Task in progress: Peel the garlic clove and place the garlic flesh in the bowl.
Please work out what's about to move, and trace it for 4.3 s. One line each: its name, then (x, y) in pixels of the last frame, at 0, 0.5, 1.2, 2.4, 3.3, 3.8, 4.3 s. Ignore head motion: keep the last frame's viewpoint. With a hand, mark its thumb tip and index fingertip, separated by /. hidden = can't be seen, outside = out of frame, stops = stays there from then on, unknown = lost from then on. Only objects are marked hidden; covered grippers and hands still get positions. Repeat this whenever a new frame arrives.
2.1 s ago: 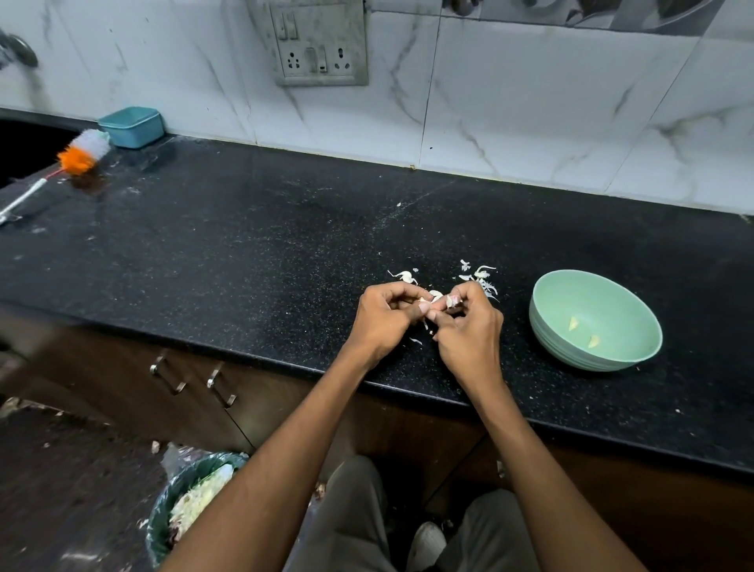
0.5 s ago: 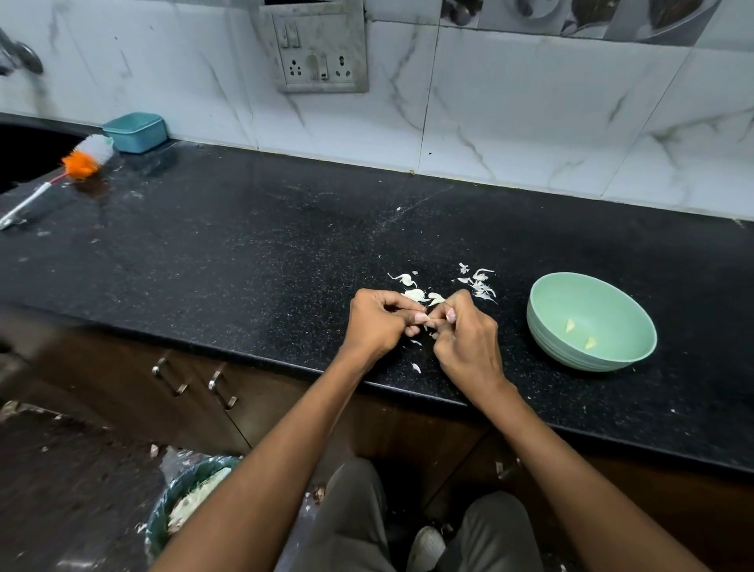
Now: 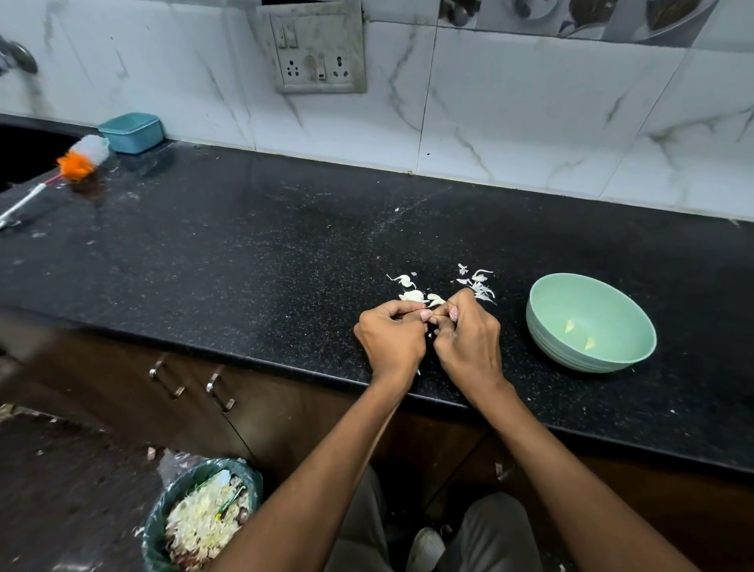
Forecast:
small garlic clove: (430, 315) (431, 315) (425, 324) (418, 298) stops
left hand: (422, 312)/(422, 308) (426, 312)/(423, 307) (415, 323)/(419, 317) (407, 303)/(412, 295) (410, 302)/(420, 298) (411, 306)/(412, 301) (414, 306)/(412, 300)
right hand: (451, 320)/(450, 316) (457, 319)/(450, 321) (432, 323)/(450, 317) (438, 308)/(429, 301) (451, 293)/(450, 296) (425, 306)/(421, 302) (425, 308)/(421, 309)

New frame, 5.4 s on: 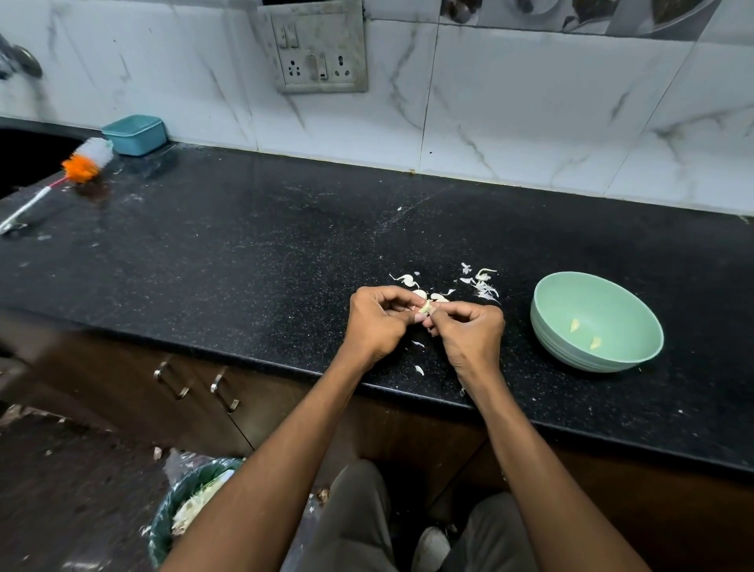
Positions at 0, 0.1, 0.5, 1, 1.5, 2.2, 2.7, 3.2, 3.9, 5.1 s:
small garlic clove: (426, 308) (426, 308) (426, 306) (423, 304) (420, 302) (422, 309) (423, 310) (429, 307) hidden (570, 338)
left hand: (422, 318)/(422, 306) (420, 318)/(422, 306) (417, 313)/(424, 306) (417, 311)/(420, 306) (409, 309)/(420, 303) (423, 317)/(423, 303) (423, 318)/(424, 306) (421, 324)/(425, 303) (422, 320)/(427, 306) (390, 303)/(399, 292)
right hand: (432, 313)/(427, 309) (432, 311)/(427, 307) (433, 307)/(431, 302) (443, 307)/(432, 314) (436, 300)/(437, 303) (448, 309)/(444, 305) (447, 306)/(445, 284) (436, 312)/(434, 301) (546, 289)/(541, 281) (442, 303)/(443, 290)

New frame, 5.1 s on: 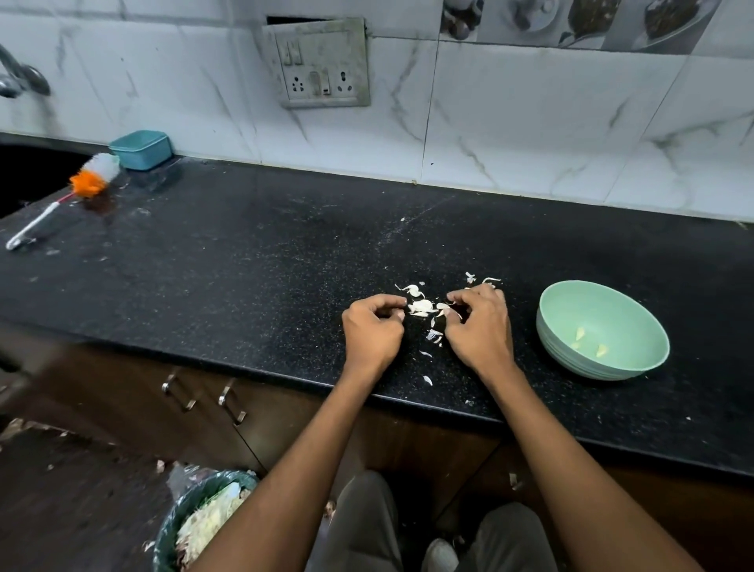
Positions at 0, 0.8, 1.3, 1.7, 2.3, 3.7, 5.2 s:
small garlic clove: (443, 308) (430, 316) (432, 320) (429, 318) (428, 321) stops
left hand: (396, 313)/(405, 302) (425, 319)/(428, 312) (420, 325)/(426, 320) (416, 322)/(420, 321) (412, 327)/(425, 320) (416, 321)/(423, 321) (419, 323)/(424, 317)
right hand: (448, 312)/(448, 299) (446, 318)/(437, 312) (445, 323)/(431, 309) (440, 325)/(434, 318) (437, 327)/(429, 322) (435, 335)/(424, 330) (457, 318)/(449, 321)

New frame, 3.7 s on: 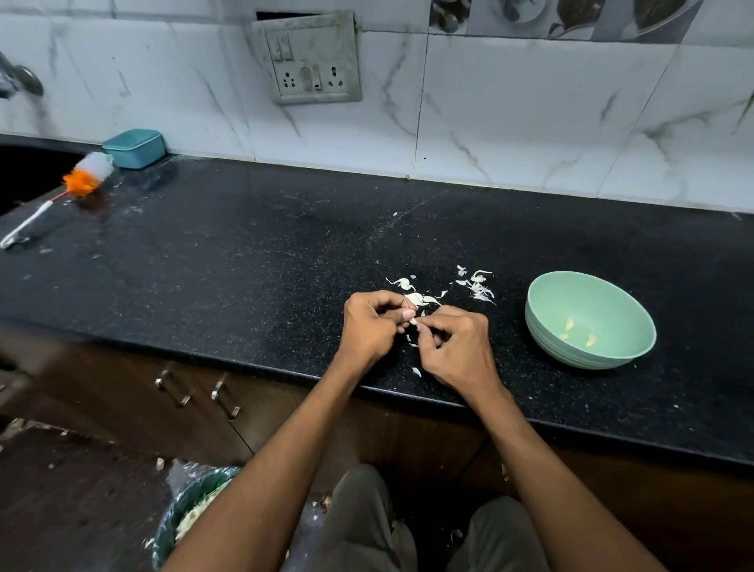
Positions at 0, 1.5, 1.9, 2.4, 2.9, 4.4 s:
right hand: (424, 327)/(413, 323) (446, 310)/(438, 313) (456, 306)/(455, 318) (423, 315)/(420, 313) stops

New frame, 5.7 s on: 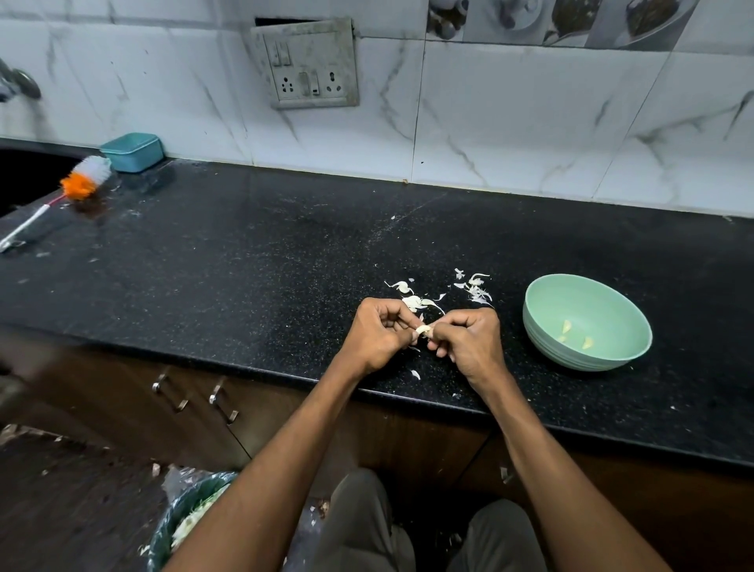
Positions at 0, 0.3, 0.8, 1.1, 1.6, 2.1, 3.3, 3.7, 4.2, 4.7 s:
left hand: (412, 336)/(417, 332) (410, 325)/(417, 323) (424, 326)/(422, 321) (423, 327)/(423, 321) (419, 327)/(416, 325) (413, 319)/(416, 315) (412, 322)/(414, 326) (417, 319)/(420, 326) (413, 322)/(415, 329) (415, 325)/(415, 331)
right hand: (436, 334)/(427, 336) (432, 328)/(423, 327) (429, 324)/(421, 324) (430, 326)/(423, 326) (431, 323)/(424, 320) (427, 323)/(421, 323) (428, 316)/(427, 340) (431, 320)/(429, 342) (438, 314)/(431, 303) (462, 320)/(454, 296)

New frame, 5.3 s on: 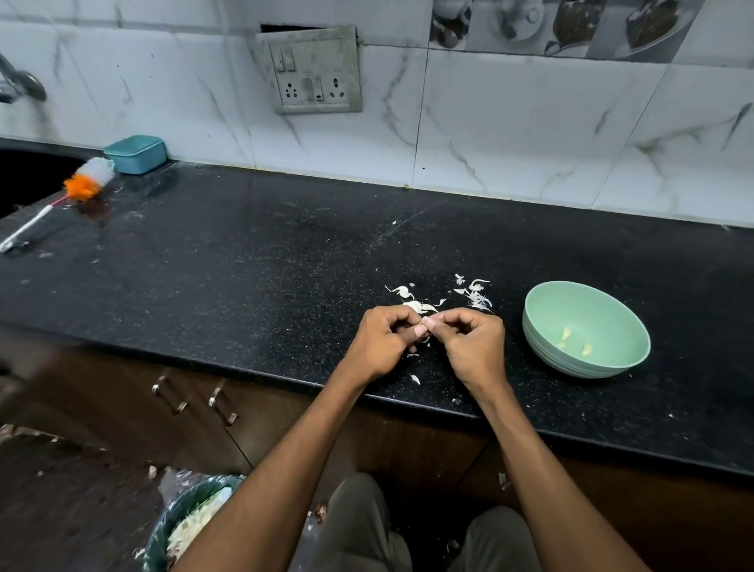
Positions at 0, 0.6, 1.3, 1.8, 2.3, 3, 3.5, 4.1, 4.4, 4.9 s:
small garlic clove: (425, 322) (399, 311) (397, 304) (404, 305) (403, 312) (407, 314) (409, 314) (443, 307) (485, 316) (552, 332)
left hand: (421, 328)/(421, 335) (393, 314)/(404, 317) (394, 306)/(400, 308) (399, 311)/(406, 306) (391, 316)/(403, 321) (397, 308)/(399, 332) (400, 307)/(403, 332) (414, 313)/(416, 334) (436, 338)/(443, 323) (418, 325)/(422, 320)
right hand: (426, 322)/(429, 320) (403, 305)/(402, 296) (408, 306)/(408, 303) (413, 315)/(414, 300) (406, 318)/(409, 313) (445, 300)/(445, 306) (446, 322)/(441, 295) (444, 306)/(443, 289) (545, 297)/(533, 278) (483, 315)/(471, 285)

